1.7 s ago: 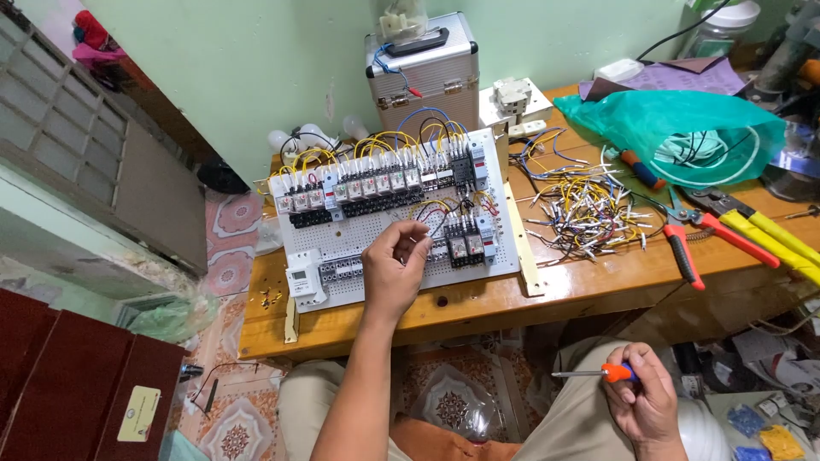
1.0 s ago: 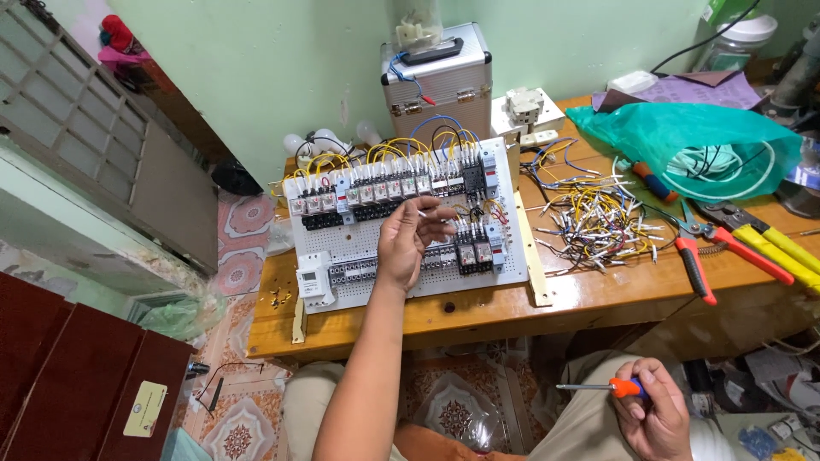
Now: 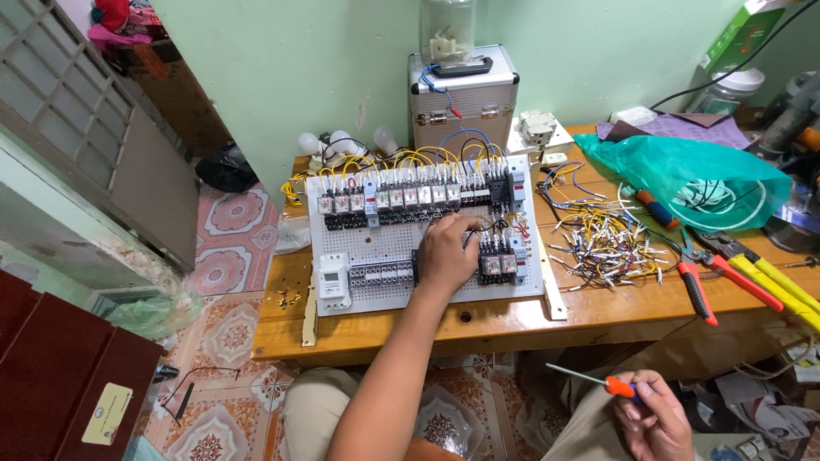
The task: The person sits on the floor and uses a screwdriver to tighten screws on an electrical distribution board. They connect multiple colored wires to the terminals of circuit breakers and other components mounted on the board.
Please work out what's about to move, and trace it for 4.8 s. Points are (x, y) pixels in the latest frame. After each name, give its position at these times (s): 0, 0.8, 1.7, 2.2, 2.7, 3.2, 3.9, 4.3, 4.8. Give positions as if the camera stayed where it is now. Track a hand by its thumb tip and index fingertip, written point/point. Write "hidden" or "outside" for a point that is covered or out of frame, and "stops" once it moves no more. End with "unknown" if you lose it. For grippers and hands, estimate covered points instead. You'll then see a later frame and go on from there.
orange and blue screwdriver: (614, 385) (578, 206) (535, 191) (527, 187) (521, 199) (518, 186) (528, 188) (528, 188) (533, 183)
left hand: (476, 238)/(478, 226) (488, 238)/(488, 231) (491, 238)/(491, 237) (489, 240)/(490, 238) (486, 242)/(488, 237) (487, 239)/(488, 235) (476, 233)/(484, 227) stops
right hand: (642, 389)/(636, 385) (591, 213)/(607, 195) (542, 192)/(549, 181) (533, 165)/(563, 176) (535, 212)/(520, 198) (519, 189)/(521, 176) (525, 198)/(527, 180) (534, 193)/(532, 178) (525, 191)/(534, 175)

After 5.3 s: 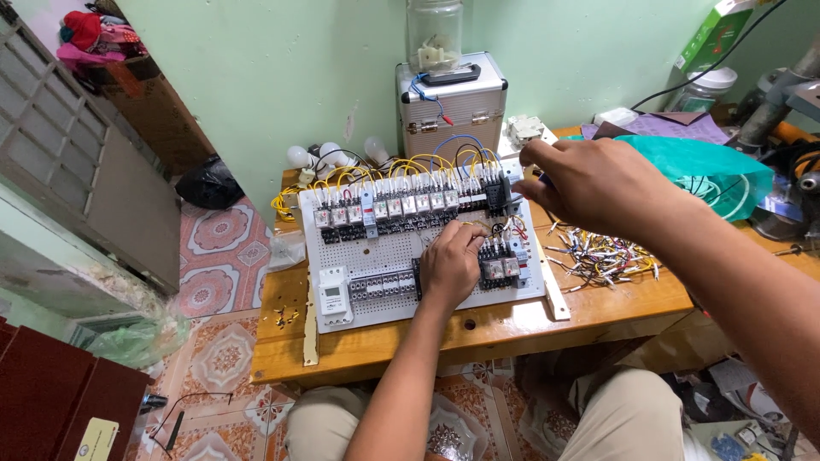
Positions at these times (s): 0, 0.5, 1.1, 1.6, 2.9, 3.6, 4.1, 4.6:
orange and blue screwdriver: (538, 182) (534, 185) (538, 184) (532, 190) (650, 266) (641, 375) (637, 418) (654, 414)
left hand: (479, 239)/(483, 234) (479, 241)/(484, 234) (480, 240)/(485, 236) (479, 240)/(485, 236) (480, 236)/(481, 236) (594, 240)/(594, 235) (611, 245)/(590, 220) (468, 227)/(471, 219)
right hand: (521, 188)/(536, 163) (522, 191)/(544, 167) (526, 193)/(541, 167) (532, 193)/(532, 175) (676, 267)/(673, 272) unknown

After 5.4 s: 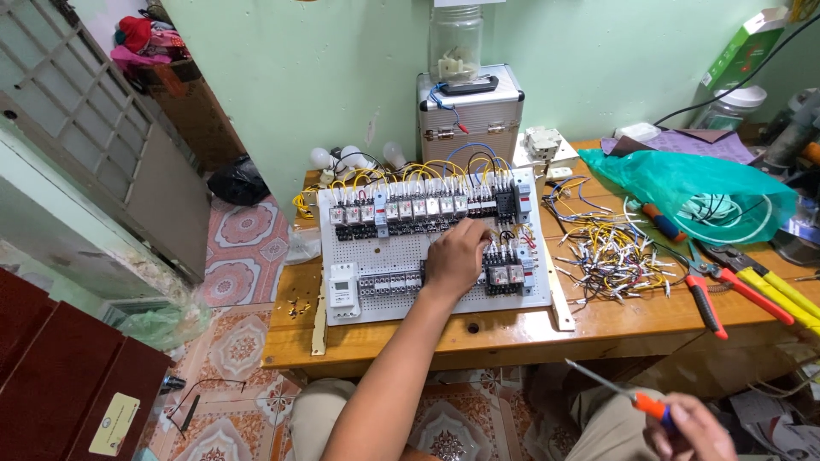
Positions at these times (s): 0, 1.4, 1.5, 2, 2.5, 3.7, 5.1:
orange and blue screwdriver: (647, 405) (519, 254) (509, 254) (496, 250) hidden (506, 251) (508, 247)
right hand: (677, 413)/(660, 402) (523, 261)/(528, 251) (518, 262)/(518, 252) (500, 247)/(511, 247) (505, 245)/(516, 243) (522, 255)/(502, 246) (517, 260)/(518, 238)

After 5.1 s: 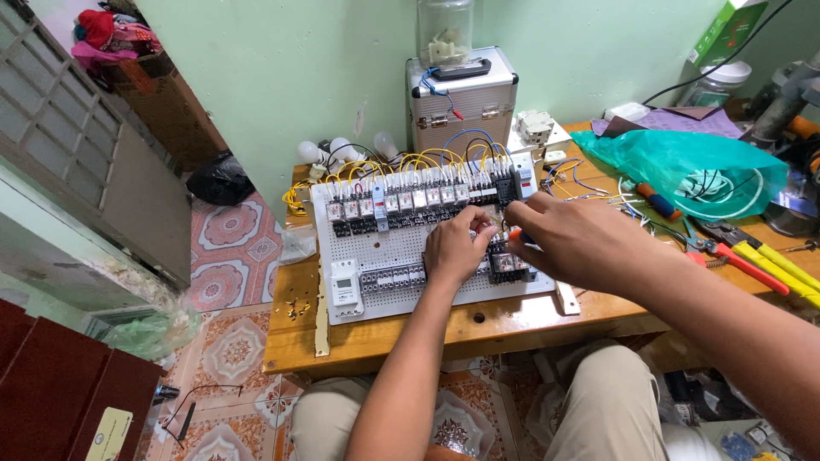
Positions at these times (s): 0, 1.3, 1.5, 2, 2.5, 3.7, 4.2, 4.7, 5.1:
orange and blue screwdriver: (515, 236) (507, 233) (539, 221) (663, 384) (646, 395) (641, 384) (661, 335) (568, 242) (550, 246)
short jumper wire with white ends: (488, 220) (485, 225) (491, 222) (567, 220) hidden hidden hidden hidden hidden
left hand: (493, 232)/(487, 224) (494, 233)/(488, 224) (491, 230)/(488, 222) (573, 217)/(575, 211) (613, 242)/(636, 240) (488, 221)/(494, 215) (495, 221)/(498, 208) stops
right hand: (525, 249)/(525, 227) (508, 234)/(523, 231) (543, 231)/(564, 212) (700, 374)/(678, 378) (682, 390)/(666, 384) (678, 383)/(664, 378) (696, 336)/(692, 331) (586, 252)/(593, 242) (564, 251)/(569, 245)

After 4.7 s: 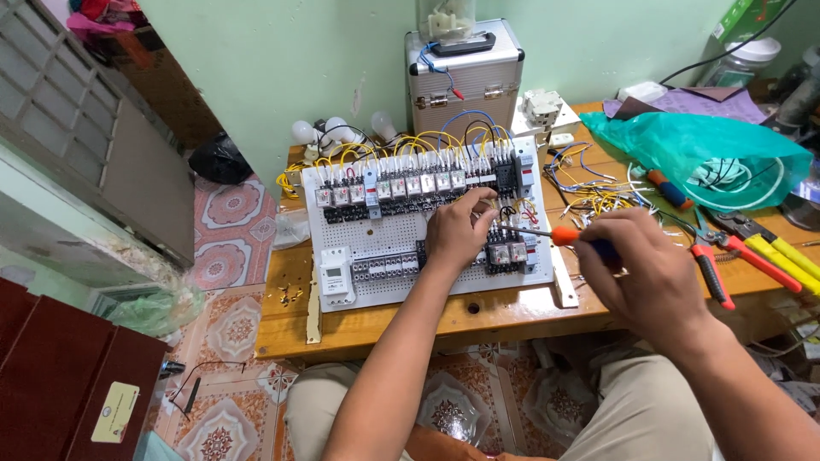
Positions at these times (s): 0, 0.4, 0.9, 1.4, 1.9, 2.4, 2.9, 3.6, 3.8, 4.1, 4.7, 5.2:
orange and blue screwdriver: (564, 236) (546, 239) (516, 236) hidden hidden hidden (512, 234) (513, 230) stops
right hand: (582, 247)/(590, 236) (560, 245)/(565, 238) (527, 245)/(526, 234) (504, 232)/(514, 227) (514, 220)/(541, 225) (506, 238)/(504, 230) (518, 244)/(514, 225) (531, 236)/(524, 224) (524, 233)/(521, 221) (524, 238)/(524, 222) stops

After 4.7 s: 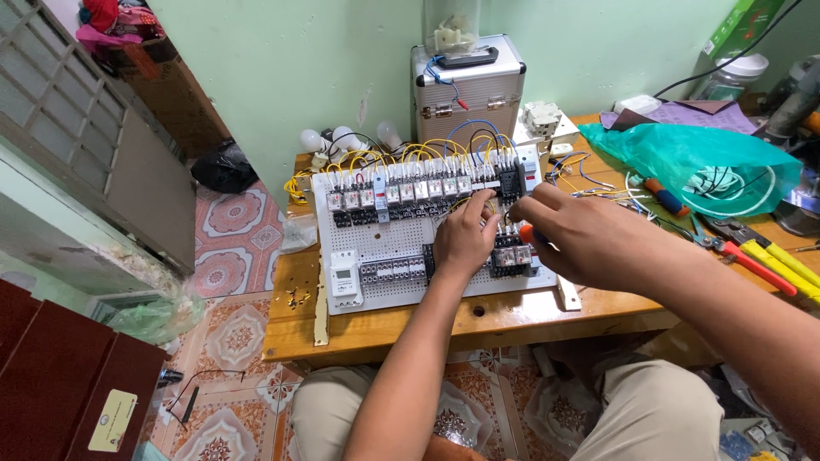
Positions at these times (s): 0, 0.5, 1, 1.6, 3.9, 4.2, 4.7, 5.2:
orange and blue screwdriver: (527, 233) (525, 231) (521, 234) (518, 237) (736, 409) (692, 349) (572, 248) (555, 241)
left hand: (496, 218)/(493, 194) (496, 217)/(494, 195) (496, 218)/(494, 196) (498, 217)/(494, 196) (494, 220)/(489, 222) (501, 212)/(507, 207) (500, 214)/(497, 210) (502, 213)/(499, 211)
right hand: (535, 242)/(534, 222) (530, 244)/(530, 223) (529, 239)/(533, 230) (520, 234)/(533, 236) (764, 418)/(760, 418) (719, 358)/(729, 350) (578, 260)/(595, 243) (561, 248)/(577, 245)

